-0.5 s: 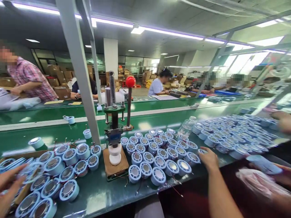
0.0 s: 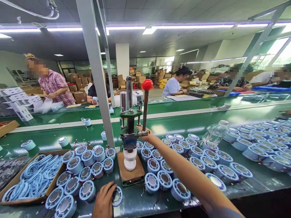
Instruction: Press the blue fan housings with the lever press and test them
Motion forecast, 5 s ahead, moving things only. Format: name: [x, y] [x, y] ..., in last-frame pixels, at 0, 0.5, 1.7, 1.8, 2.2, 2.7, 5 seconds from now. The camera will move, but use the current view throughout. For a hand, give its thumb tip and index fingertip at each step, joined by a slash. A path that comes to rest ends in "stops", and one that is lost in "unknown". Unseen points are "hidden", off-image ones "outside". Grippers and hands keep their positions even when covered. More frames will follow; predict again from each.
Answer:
blue fan housing: hidden hidden [125, 200] [125, 200] [124, 200] [124, 198] [103, 188]
blue slotted fan cover ring: [116, 196] [116, 199] [124, 197] [124, 197] [123, 197] [124, 196] hidden
left hand: [109, 195]/[116, 186] [112, 205]/[118, 185] [121, 208]/[123, 182] [121, 208]/[123, 182] [121, 207]/[122, 184] [125, 202]/[122, 183] [41, 169]/[38, 171]

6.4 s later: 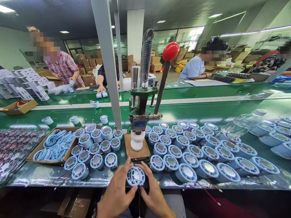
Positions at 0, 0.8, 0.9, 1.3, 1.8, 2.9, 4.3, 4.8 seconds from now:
press lever with red knob: [164, 79] [164, 79] [164, 79] [161, 83] [169, 152] [162, 81] stops
blue fan housing: [136, 178] [133, 176] [131, 173] [138, 145] [136, 146] [119, 173] hidden [136, 182]
blue slotted fan cover ring: [135, 176] [134, 173] [132, 169] hidden hidden hidden hidden hidden
left hand: [130, 183]/[131, 161] [134, 183]/[133, 164] [132, 175]/[131, 157] [138, 145]/[138, 134] [140, 149]/[139, 133] [105, 172]/[109, 158] [55, 152]/[53, 152] [110, 174]/[115, 171]
right hand: [142, 186]/[140, 164] [158, 154]/[150, 133] [168, 105]/[165, 82] [161, 45]/[153, 55] [191, 207]/[175, 199] [136, 167]/[127, 156] unknown

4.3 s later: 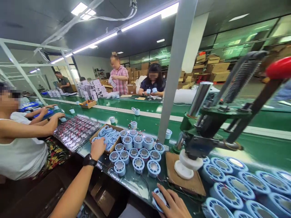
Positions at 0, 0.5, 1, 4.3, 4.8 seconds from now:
blue fan housing: hidden [180, 215] outside [156, 185] [143, 183]
blue slotted fan cover ring: hidden [158, 201] [160, 194] hidden hidden
left hand: [106, 140]/[105, 140] [149, 184]/[154, 184] [157, 199]/[162, 183] [151, 191]/[165, 181] [135, 189]/[148, 175]

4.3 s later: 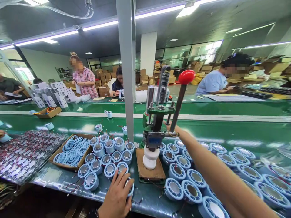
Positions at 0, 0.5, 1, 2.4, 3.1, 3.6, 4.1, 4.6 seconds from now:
blue fan housing: [129, 187] [117, 190] [113, 189] stops
blue fan housing: hidden hidden [149, 206] [159, 207] [162, 208] [163, 208] [146, 199] [145, 199]
blue slotted fan cover ring: hidden hidden hidden [64, 147] [143, 193] [138, 195] [144, 196] [144, 196]
left hand: [124, 195]/[135, 180] [108, 201]/[120, 181] [72, 154]/[74, 150] [68, 146]/[67, 144] [140, 201]/[141, 182] [139, 202]/[137, 180] [141, 209]/[146, 178] [145, 208]/[142, 183]

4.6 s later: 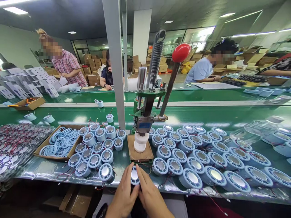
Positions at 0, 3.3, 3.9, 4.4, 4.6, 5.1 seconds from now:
blue fan housing: [135, 177] [117, 159] stops
blue fan housing: hidden [144, 189] [140, 176] stops
blue slotted fan cover ring: hidden [56, 135] [139, 173] stops
left hand: [135, 185]/[133, 165] [63, 136]/[63, 137] [137, 170]/[138, 162] [141, 184]/[141, 167] [143, 183]/[141, 169] [143, 179]/[138, 164]
right hand: [143, 188]/[133, 166] [155, 199]/[137, 193] [142, 180]/[141, 166] [144, 181]/[149, 165] [144, 181]/[151, 165] [147, 185]/[141, 166]

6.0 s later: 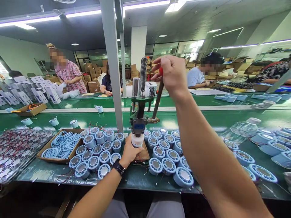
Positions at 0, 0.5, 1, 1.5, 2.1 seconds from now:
press lever with red knob: [159, 94] [170, 118] [158, 90] stops
blue fan housing: [137, 144] [137, 146] [135, 162] [135, 178] [135, 178]
blue slotted fan cover ring: hidden hidden [135, 161] [135, 178] [135, 176]
left hand: [143, 149]/[137, 136] [142, 150]/[131, 133] [139, 169]/[123, 146] [138, 183]/[121, 158] [129, 191]/[128, 166]
right hand: [170, 53]/[154, 65] [176, 122]/[171, 116] [155, 148]/[153, 134] [140, 184]/[138, 168] [136, 183]/[136, 168]

